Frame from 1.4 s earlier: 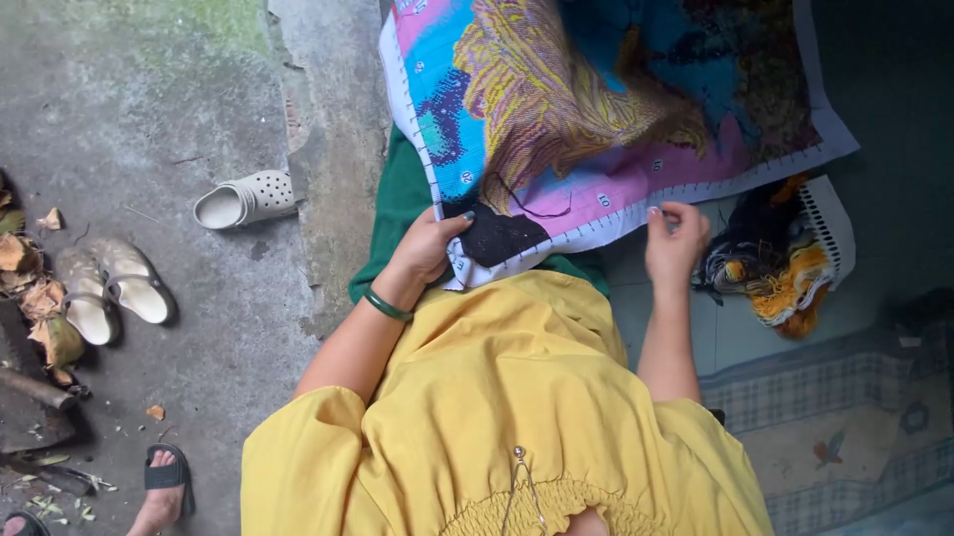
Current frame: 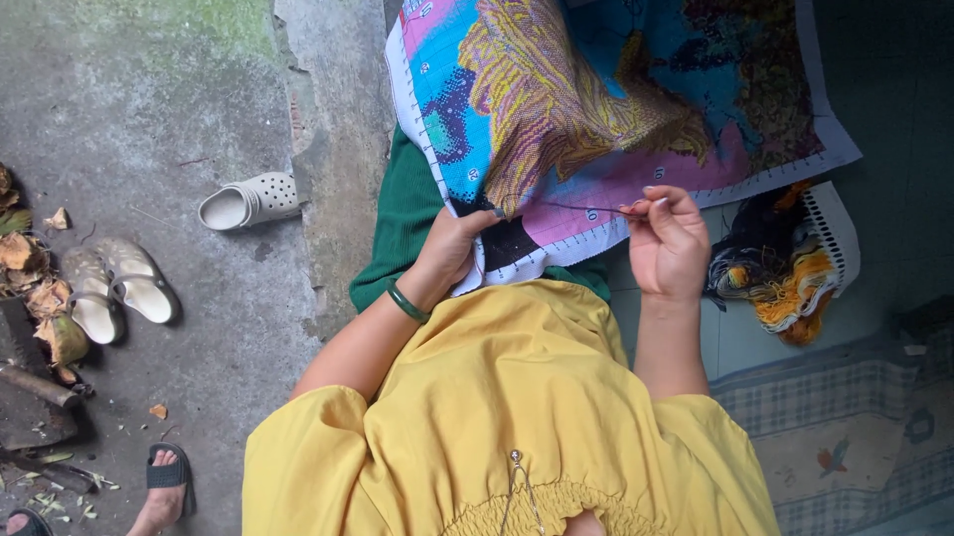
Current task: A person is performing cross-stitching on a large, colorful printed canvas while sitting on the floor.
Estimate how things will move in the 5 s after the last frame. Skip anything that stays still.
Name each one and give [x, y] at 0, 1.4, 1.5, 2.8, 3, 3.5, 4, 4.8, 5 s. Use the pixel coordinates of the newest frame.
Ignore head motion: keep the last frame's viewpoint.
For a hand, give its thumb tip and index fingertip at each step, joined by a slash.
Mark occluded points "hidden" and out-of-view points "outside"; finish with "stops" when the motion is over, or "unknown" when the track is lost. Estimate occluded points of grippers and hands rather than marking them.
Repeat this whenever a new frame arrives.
colorful printed cross-stitch canvas: [608, 112] [601, 123] [598, 124] [590, 129] [592, 128] [593, 124] stops
needle with black thread: [620, 211] [502, 250] [487, 247] [481, 256] [481, 253] [481, 251] [487, 244] [495, 246] [578, 245]
left hand: [501, 212]/[496, 190] [485, 213]/[476, 202] [468, 211]/[458, 203] [473, 258]/[463, 237] [473, 257]/[465, 239] [481, 239]/[465, 221] [483, 225]/[463, 206] [488, 256]/[485, 236] [485, 241]/[479, 228]
right hand: [663, 201]/[656, 190] [510, 254]/[507, 247] [494, 251]/[490, 245] [487, 258]/[488, 253] [488, 255]/[489, 252] [483, 254]/[485, 254] [487, 246]/[490, 252] [494, 238]/[495, 237] [593, 242]/[592, 249]

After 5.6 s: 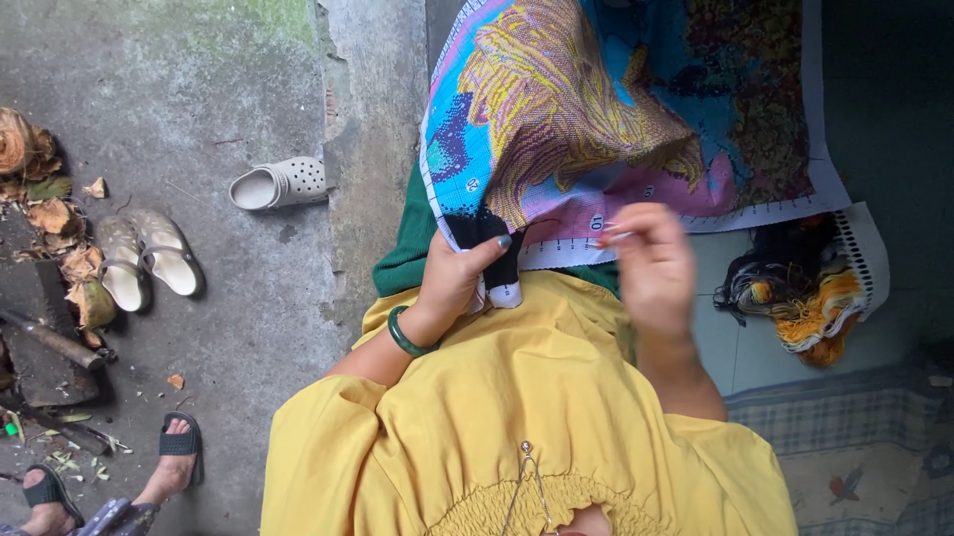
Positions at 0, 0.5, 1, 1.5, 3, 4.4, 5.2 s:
needle with black thread: [593, 238] [516, 248] [517, 249] [518, 248] [516, 241] [825, 232] [523, 252]
left hand: [509, 242]/[493, 220] [511, 254]/[496, 226] [510, 255]/[497, 229] [510, 257]/[499, 233] [512, 223]/[495, 213] [490, 230]/[494, 207] [515, 256]/[504, 224]
right hand: [615, 230]/[611, 234] [519, 259]/[519, 249] [518, 258]/[520, 249] [520, 256]/[522, 249] [516, 248]/[517, 249] [850, 241]/[851, 235] [527, 261]/[527, 250]

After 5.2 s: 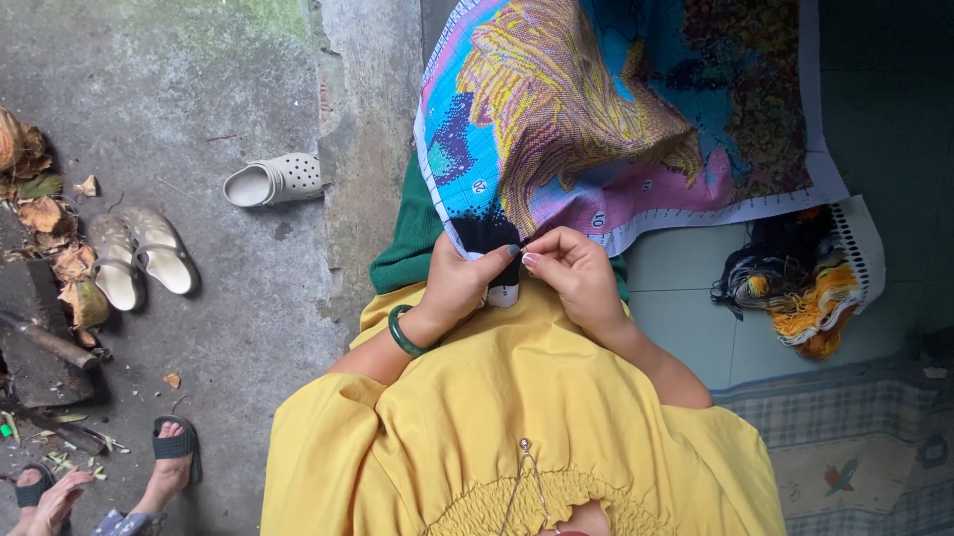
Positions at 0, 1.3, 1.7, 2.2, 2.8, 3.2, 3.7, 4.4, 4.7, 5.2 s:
needle with black thread: [522, 250] [516, 238] [518, 243] [519, 243] [519, 239] [525, 236] [656, 238] [643, 223] [526, 248] [517, 250]
left hand: [514, 254]/[503, 222] [510, 223]/[492, 207] [517, 227]/[501, 208] [518, 232]/[504, 211] [520, 225]/[499, 208] [522, 233]/[509, 212] [508, 256]/[503, 229] [508, 251]/[500, 219] stops
right hand: [526, 260]/[526, 248] [516, 245]/[517, 243] [518, 253]/[520, 247] [519, 252]/[521, 249] [517, 245]/[519, 246] [523, 233]/[555, 199] [695, 238]/[680, 238] [662, 218]/[666, 215] [530, 260]/[528, 248] [521, 258]/[518, 247]

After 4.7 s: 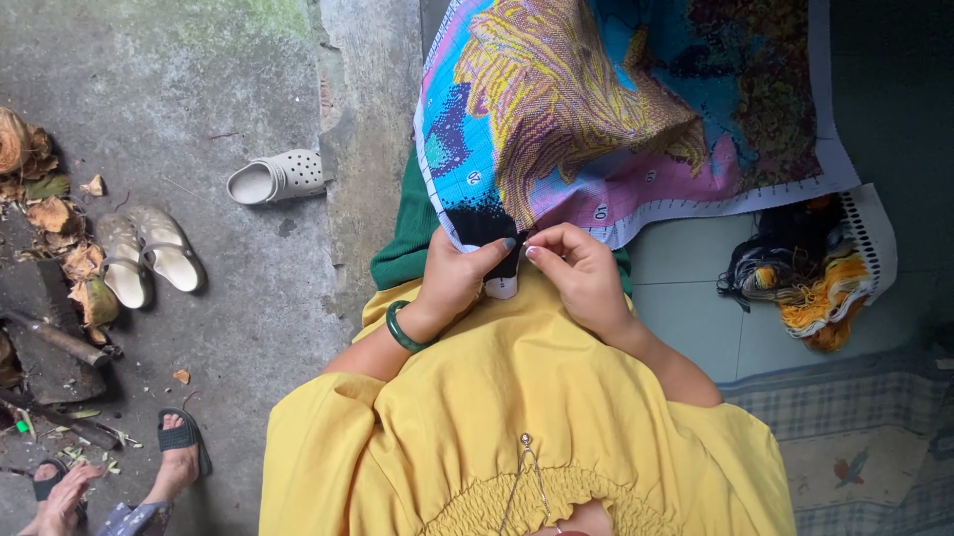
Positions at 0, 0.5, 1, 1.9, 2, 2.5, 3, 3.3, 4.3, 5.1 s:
needle with black thread: [523, 244] [515, 246] [520, 246] [522, 239] [522, 237] [582, 229] [818, 225] [644, 206] [514, 243] [519, 236]
left hand: [510, 248]/[498, 214] [507, 248]/[498, 217] [508, 252]/[501, 222] [518, 230]/[503, 212] [515, 233]/[504, 214] [516, 249]/[508, 225] [488, 223]/[488, 198] [508, 225]/[492, 199] [511, 243]/[494, 214] [517, 223]/[503, 204]
right hand: [528, 256]/[526, 245] [519, 254]/[516, 243] [521, 254]/[522, 246] [519, 245]/[521, 246] [520, 244]/[527, 236] [600, 227]/[597, 233] [851, 247]/[838, 230] [662, 210]/[669, 208] [518, 253]/[516, 244] [519, 243]/[525, 237]

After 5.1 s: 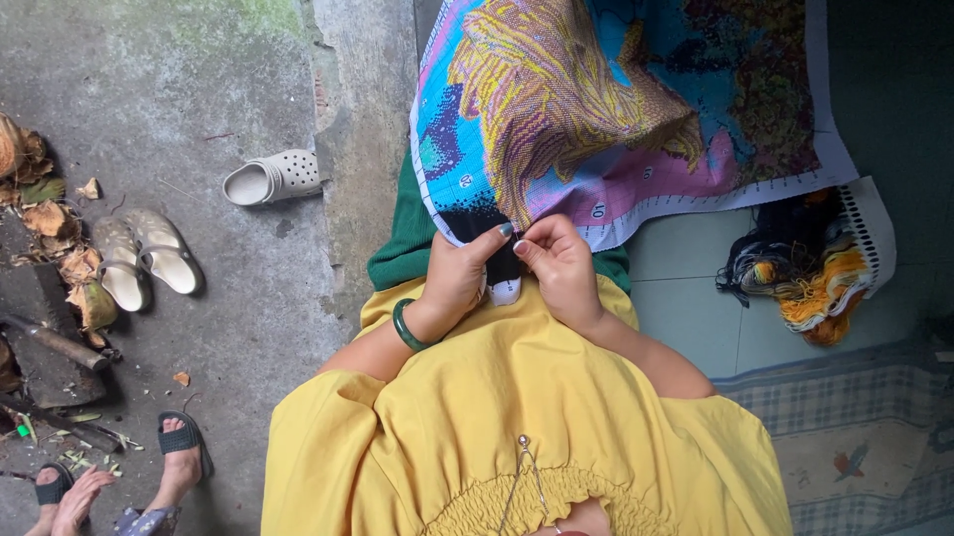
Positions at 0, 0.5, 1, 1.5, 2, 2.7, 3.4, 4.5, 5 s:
needle with black thread: [517, 235] [545, 230] [799, 195] [527, 230] [511, 242] [513, 239] [516, 236] [797, 179] [529, 237]
left hand: [515, 223]/[501, 204] [510, 241]/[509, 225] [482, 221]/[485, 195] [506, 225]/[490, 206] [504, 230]/[489, 206] [505, 222]/[488, 204] [509, 222]/[490, 202] [484, 230]/[486, 201] [508, 232]/[490, 208]
right hand: [518, 242]/[524, 236] [552, 229]/[551, 245] [825, 201]/[816, 202] [534, 240]/[531, 229] [512, 251]/[511, 241] [514, 244]/[514, 242] [513, 240]/[517, 240] [803, 171]/[817, 184] [539, 247]/[533, 238]

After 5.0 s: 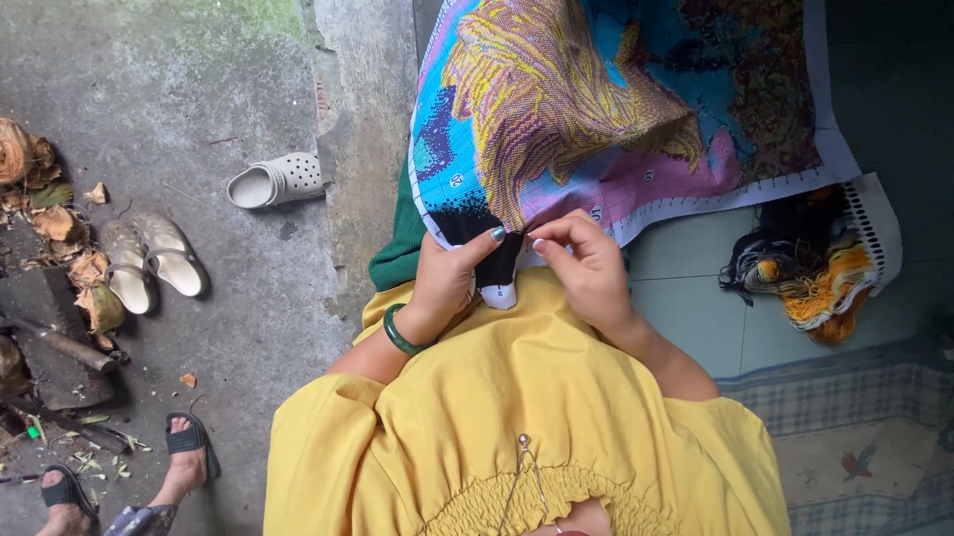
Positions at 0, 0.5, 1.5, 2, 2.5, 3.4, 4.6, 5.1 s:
needle with black thread: [528, 237] [516, 242] [518, 236] [523, 237] [522, 240] [668, 221] [535, 238] [537, 238]
left hand: [506, 232]/[489, 208] [507, 235]/[489, 208] [510, 229]/[491, 208] [513, 238]/[494, 211] [513, 252]/[502, 227] [504, 227]/[500, 206] [504, 245]/[502, 219] [503, 246]/[501, 222]
right hand: [537, 247]/[531, 238] [520, 251]/[516, 238] [516, 241]/[518, 242] [519, 242]/[528, 235] [515, 244]/[523, 216] [703, 227]/[696, 222] [532, 252]/[540, 205] [535, 249]/[543, 207]

